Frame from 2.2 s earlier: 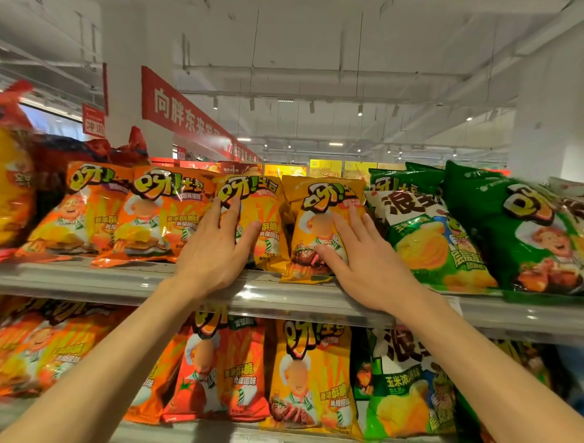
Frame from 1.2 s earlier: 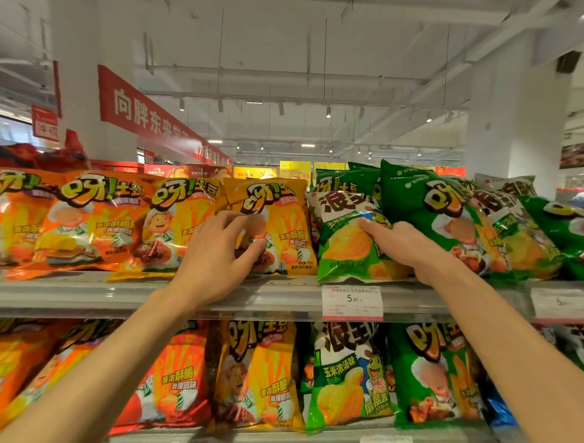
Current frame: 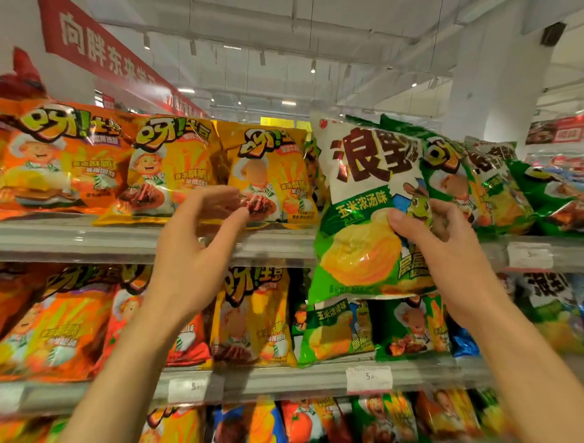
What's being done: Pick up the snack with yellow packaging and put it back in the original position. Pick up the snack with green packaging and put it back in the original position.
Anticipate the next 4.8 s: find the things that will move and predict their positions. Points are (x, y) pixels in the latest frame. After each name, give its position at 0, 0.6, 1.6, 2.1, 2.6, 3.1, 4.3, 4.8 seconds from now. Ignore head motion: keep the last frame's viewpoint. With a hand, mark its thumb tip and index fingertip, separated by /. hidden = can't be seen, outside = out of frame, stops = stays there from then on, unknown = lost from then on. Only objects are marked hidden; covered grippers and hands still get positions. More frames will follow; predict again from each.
green and white corn chip bag: (372, 210) (489, 308) outside outside outside outside (560, 179) outside
green potato stick bag with chef: (552, 196) (552, 196) (552, 196) (552, 196) (549, 200) (547, 203) (568, 183) outside
left hand: (243, 209)/(243, 193) (352, 319)/(344, 308) (553, 309)/(526, 296) outside outside outside/(560, 165) (568, 166)/(514, 152) outside/(562, 140)
right hand: (394, 216)/(412, 197) (525, 334)/(539, 299) outside outside outside outside outside outside

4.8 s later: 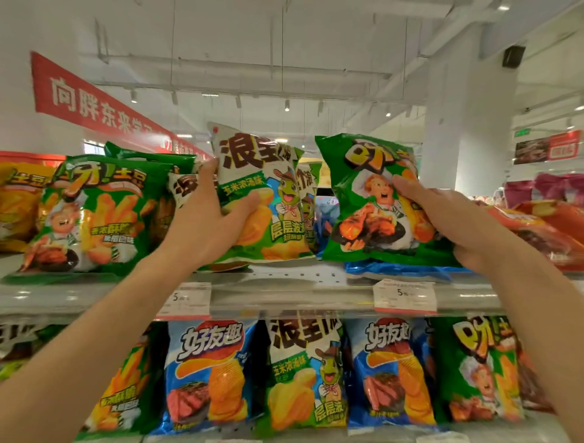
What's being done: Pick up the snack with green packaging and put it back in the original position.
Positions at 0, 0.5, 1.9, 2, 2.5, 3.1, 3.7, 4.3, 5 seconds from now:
green and white corn chip bag: (258, 196) (293, 227) (277, 223) stops
green potato stick bag with chef: (379, 201) (379, 212) (242, 354) (177, 383) outside outside outside outside outside
left hand: (259, 192)/(220, 156) (286, 215)/(273, 197) outside/(1, 393) outside outside outside outside outside outside
right hand: (389, 180)/(383, 201) (388, 193)/(382, 212) (243, 378)/(283, 329) (175, 407)/(227, 355) outside/(67, 369) outside/(62, 319) outside outside/(47, 179) outside/(3, 161)

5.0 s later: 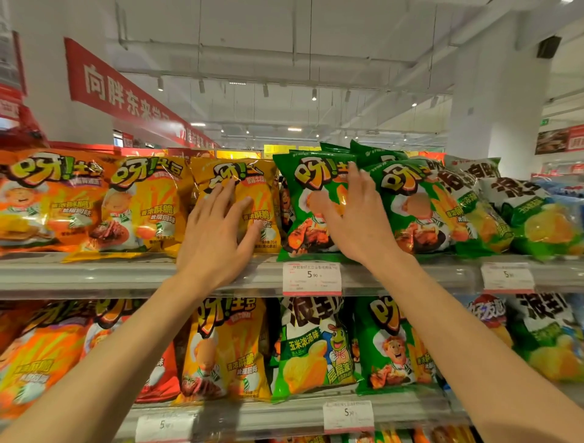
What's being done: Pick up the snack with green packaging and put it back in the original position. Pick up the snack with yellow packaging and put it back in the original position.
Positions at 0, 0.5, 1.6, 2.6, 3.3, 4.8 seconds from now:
left hand: (259, 219)/(248, 195) (260, 219)/(249, 190) (204, 231)/(203, 220) outside outside outside
right hand: (322, 190)/(352, 161) (336, 191)/(356, 164) (340, 229)/(343, 224) (136, 420)/(127, 424) (49, 412)/(43, 411) outside

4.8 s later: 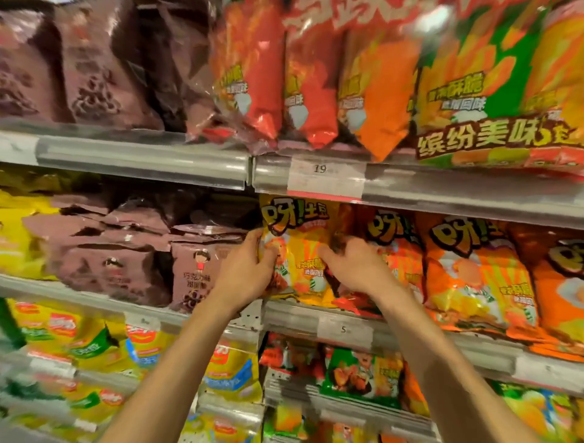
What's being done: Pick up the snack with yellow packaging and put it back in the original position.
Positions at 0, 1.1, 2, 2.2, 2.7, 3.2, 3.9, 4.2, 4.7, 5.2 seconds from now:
yellow potato stick bag with chef: (297, 248) (328, 294) outside outside outside outside outside outside outside outside
left hand: (274, 242)/(265, 227) (248, 294)/(250, 279) outside outside outside outside outside outside outside outside
right hand: (316, 243)/(328, 262) (356, 307)/(363, 300) outside outside outside outside outside outside outside outside

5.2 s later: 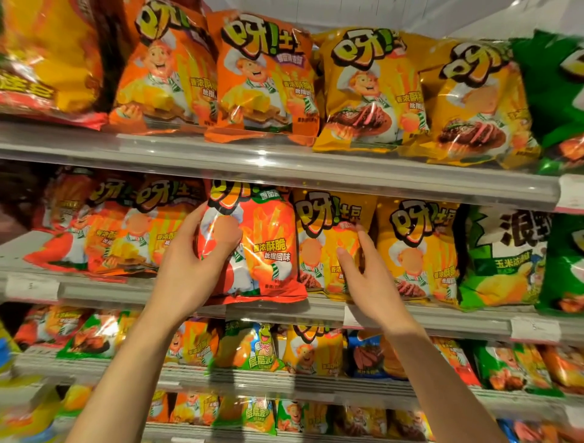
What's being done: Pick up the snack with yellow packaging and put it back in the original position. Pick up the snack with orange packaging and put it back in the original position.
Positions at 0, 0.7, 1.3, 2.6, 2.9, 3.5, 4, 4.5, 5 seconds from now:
red-orange tomato potato stick bag: (251, 244) (197, 288) (86, 266) (26, 216) (55, 220) (76, 218) (64, 209) stops
left hand: (237, 227)/(211, 198) (176, 307)/(147, 270) (22, 274)/(21, 245) outside outside outside outside (78, 312)/(80, 302) (247, 325)/(252, 317)
right hand: (339, 248)/(359, 220) (351, 324)/(348, 326) (221, 313)/(222, 313) (47, 248)/(69, 209) (46, 244)/(68, 209) (18, 254)/(56, 216) (93, 287)/(96, 285) (252, 351)/(245, 350) (436, 396)/(424, 396)

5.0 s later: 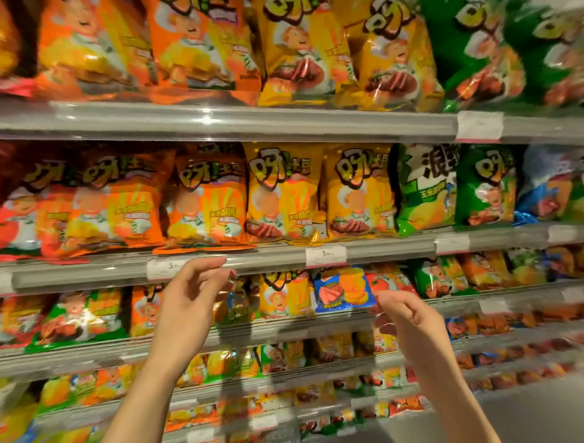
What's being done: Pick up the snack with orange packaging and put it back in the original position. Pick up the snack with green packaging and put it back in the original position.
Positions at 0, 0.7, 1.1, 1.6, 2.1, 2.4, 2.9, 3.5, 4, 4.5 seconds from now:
green and white corn chip bag: (427, 187) (427, 187) (427, 187) (427, 187) (425, 190) (425, 189) (424, 189) (440, 199) (467, 212) (529, 208)
left hand: (222, 270)/(225, 263) (325, 207)/(325, 202) (360, 206)/(360, 201) (447, 210)/(438, 203) (447, 184)/(409, 169) (445, 184)/(411, 168) (446, 182)/(410, 167) (460, 195)/(427, 178) (496, 211)/(454, 197) (562, 211)/(529, 196)
right hand: (381, 297)/(373, 299) (448, 237)/(440, 240) (469, 223)/(464, 232) (520, 217)/(516, 218) (492, 202)/(497, 175) (489, 202)/(498, 173) (490, 203)/(500, 173) (516, 192)/(511, 178) (552, 230)/(547, 234) outside

